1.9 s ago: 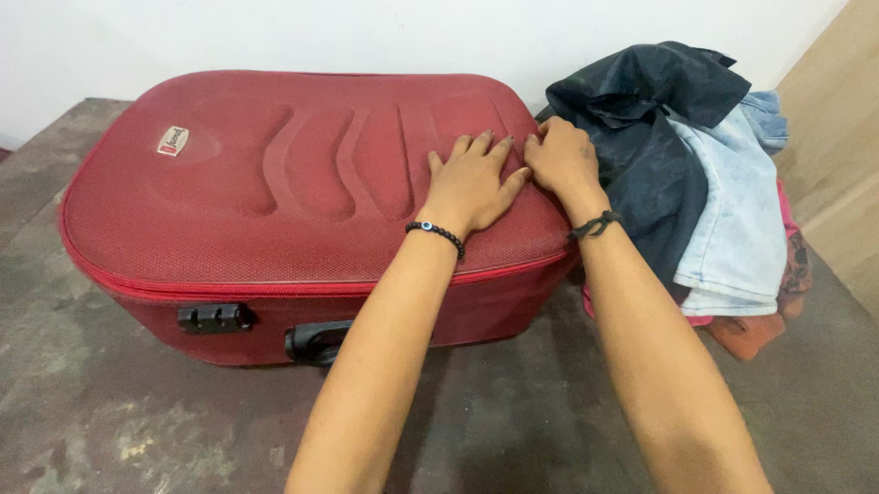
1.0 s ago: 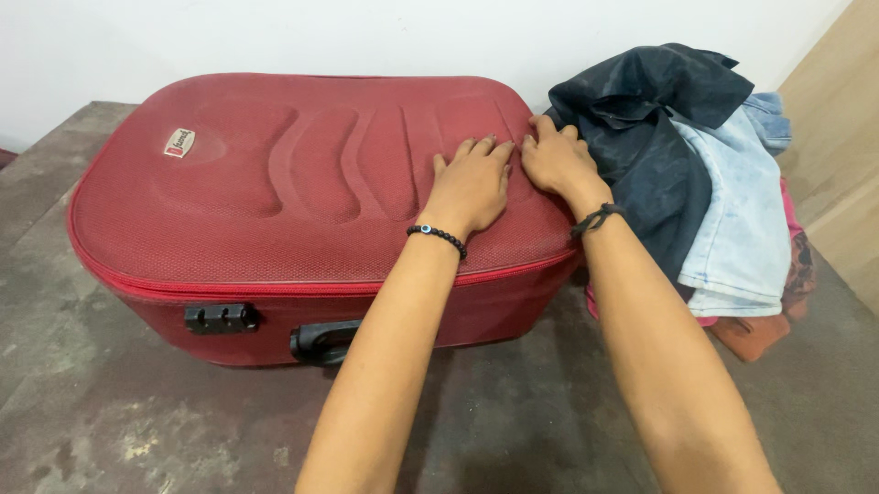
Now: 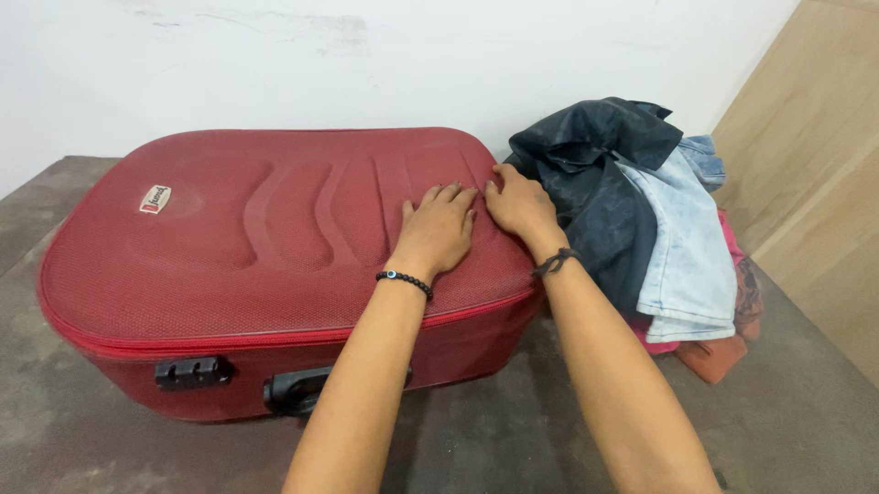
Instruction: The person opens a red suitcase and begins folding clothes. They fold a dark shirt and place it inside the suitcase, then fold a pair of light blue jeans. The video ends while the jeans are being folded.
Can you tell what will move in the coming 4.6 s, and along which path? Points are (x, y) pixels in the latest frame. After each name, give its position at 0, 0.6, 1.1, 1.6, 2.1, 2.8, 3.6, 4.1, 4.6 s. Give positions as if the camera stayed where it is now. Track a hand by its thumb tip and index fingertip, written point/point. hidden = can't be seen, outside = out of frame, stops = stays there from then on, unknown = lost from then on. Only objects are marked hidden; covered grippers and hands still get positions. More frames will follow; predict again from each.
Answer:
left hand: (470, 215)/(471, 191) (496, 225)/(469, 183) (499, 229)/(474, 182) (495, 215)/(468, 173) (494, 204)/(465, 174) (529, 215)/(472, 174) (536, 216)/(475, 173) (516, 191)/(471, 177) (500, 250)/(491, 205)
right hand: (489, 185)/(500, 167) (534, 218)/(521, 205) (527, 208)/(523, 199) (523, 193)/(521, 190) (551, 237)/(547, 231) (557, 257)/(547, 253) (557, 274)/(557, 274) (540, 273)/(544, 275) (534, 230)/(539, 233)

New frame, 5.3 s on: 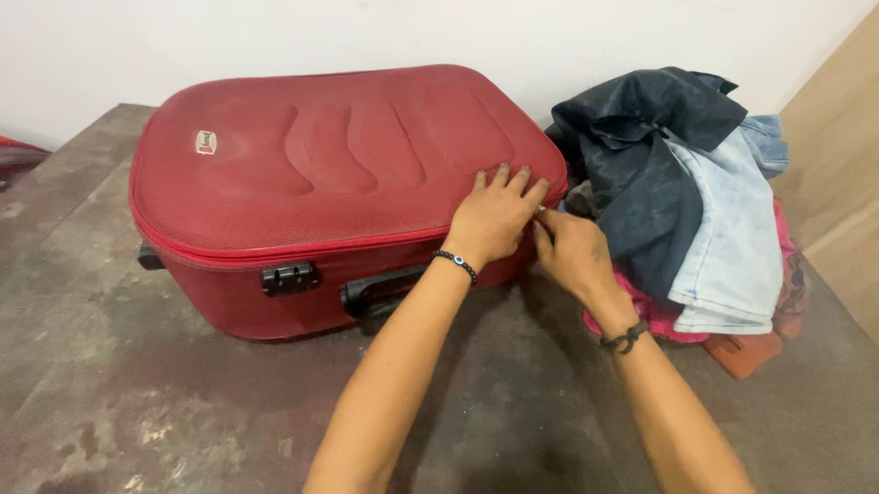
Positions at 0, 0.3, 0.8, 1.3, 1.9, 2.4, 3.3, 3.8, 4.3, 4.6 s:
red suitcase: (341, 192) (348, 195) (356, 186) (350, 184) (338, 190) (333, 191) (374, 167) (362, 166) (358, 171) (359, 177)
left hand: (516, 222)/(544, 173) (510, 232)/(543, 185) (515, 208)/(514, 198) (491, 212)/(488, 201) (422, 232)/(422, 212) (404, 231)/(400, 211) (412, 222)/(410, 216) (369, 202)/(353, 194) (313, 217)/(292, 205) (285, 225)/(258, 237)
right hand: (532, 225)/(530, 216) (520, 246)/(524, 236) (511, 236)/(514, 167) (504, 238)/(498, 165) (478, 236)/(487, 165) (427, 236)/(405, 185) (399, 223)/(377, 169) (397, 225)/(363, 171) stops

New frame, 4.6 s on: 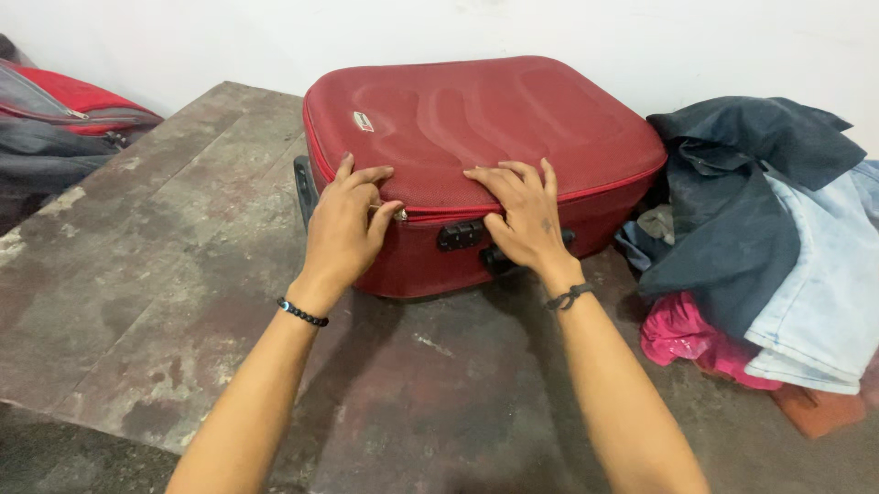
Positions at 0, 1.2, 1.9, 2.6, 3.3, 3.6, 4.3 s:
red suitcase: (470, 167) (474, 161) (462, 164) (450, 188) (450, 171) (461, 181) (467, 183)
left hand: (398, 203)/(373, 211) (339, 188)/(325, 192) (305, 172)/(297, 183) (330, 256)/(318, 267) (356, 228)/(352, 232) (356, 225)/(353, 230) (311, 188)/(301, 190)
right hand: (490, 213)/(470, 169) (422, 207)/(430, 195) (408, 237)/(431, 229) (485, 263)/(514, 258) (496, 206)/(513, 209) (383, 242)/(392, 179) (396, 235)/(392, 187)

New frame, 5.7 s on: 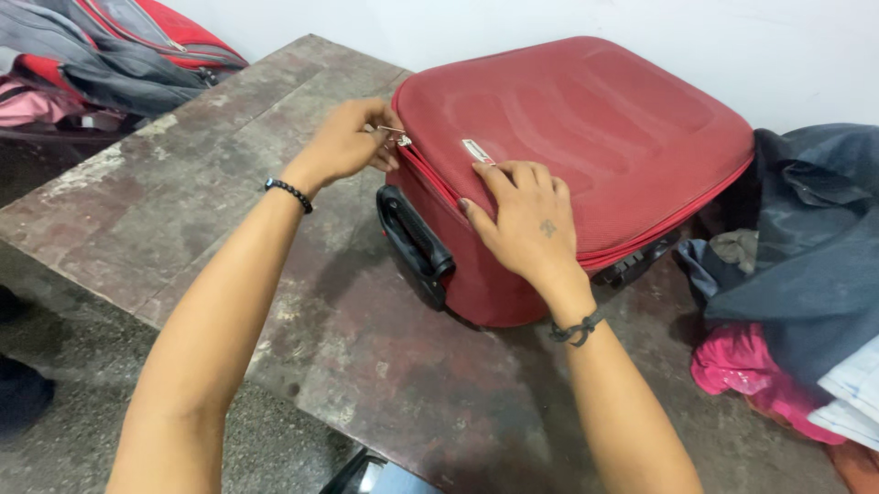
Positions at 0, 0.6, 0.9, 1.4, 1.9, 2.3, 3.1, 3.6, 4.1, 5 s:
red suitcase: (560, 172) (561, 164) (568, 165) (561, 160) (567, 164) (565, 206) (581, 207) (532, 187) (528, 186) (554, 193)
left hand: (387, 129)/(401, 131) (388, 115)/(389, 122) (391, 111)/(390, 105) (389, 118)/(389, 113) (392, 111)/(390, 120) (412, 118)/(409, 121) (502, 194)/(503, 136) outside/(371, 6) outside (407, 124)/(328, 105)
right hand: (466, 205)/(481, 164) (470, 203)/(482, 163) (485, 201)/(485, 191) (493, 215)/(468, 155) (503, 196)/(468, 160) (579, 273)/(533, 247) (634, 216)/(792, 174) (600, 209)/(688, 151) (589, 211)/(659, 162) (641, 235)/(658, 219)

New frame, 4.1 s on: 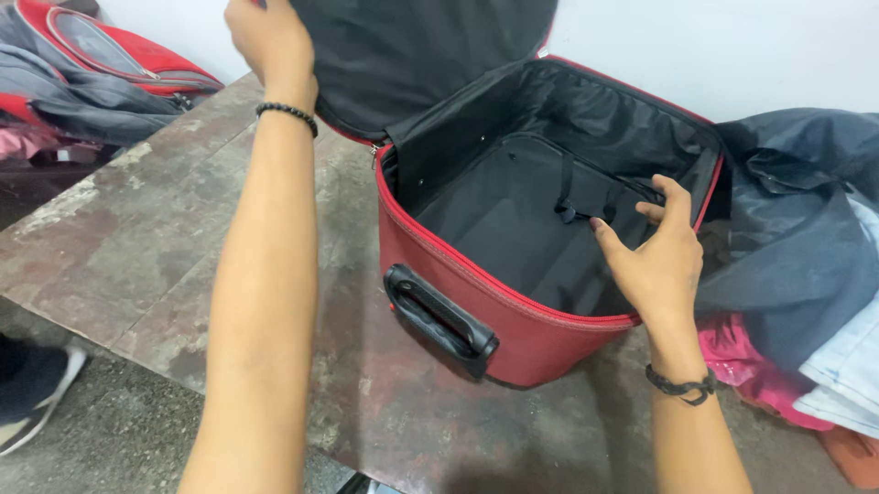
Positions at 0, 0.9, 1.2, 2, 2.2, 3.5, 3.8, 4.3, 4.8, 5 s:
red suitcase: (536, 203) (552, 206) (542, 211) (475, 206) (432, 186) (359, 127) (362, 133) (356, 124) (370, 132) (362, 125)
left hand: outside (407, 139)/(326, 120) (396, 148)/(354, 126) (314, 162)/(256, 116) (272, 149)/(212, 101) (222, 118)/(215, 98) (219, 125)/(217, 113) (387, 147)/(376, 137) (459, 199)/(463, 184) (440, 200)/(444, 184)
right hand: (597, 228)/(662, 181) (647, 250)/(664, 235) (665, 301)/(684, 260) (586, 288)/(601, 247) (542, 250)/(558, 212) (456, 178)/(469, 149) (450, 170)/(468, 142) (455, 200)/(483, 162) (558, 332)/(561, 301) (571, 338)/(575, 309)

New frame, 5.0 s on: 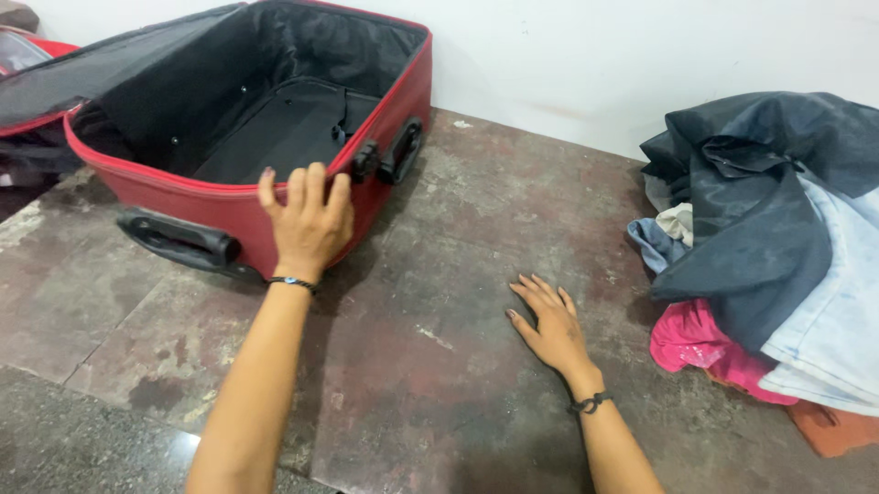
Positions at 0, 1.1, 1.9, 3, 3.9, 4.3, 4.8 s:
dark shirt: (750, 184) (750, 184) (750, 184) (764, 175) (620, 290) (519, 348) (530, 342)
pile of clothes with light blue jeans on top: (791, 298) (791, 298) (791, 298) (791, 298) (791, 298) (791, 298) (799, 250)
left hand: (342, 193)/(340, 177) (558, 325)/(550, 291) (392, 166)/(390, 171) (615, 340)/(608, 289) outside (566, 321)/(545, 281) (573, 320)/(565, 285)
right hand: (510, 314)/(512, 285) (631, 298)/(642, 281) (591, 298)/(591, 287) (705, 289)/(767, 287) (627, 293)/(659, 261) (581, 347)/(580, 319) (666, 307)/(703, 258)

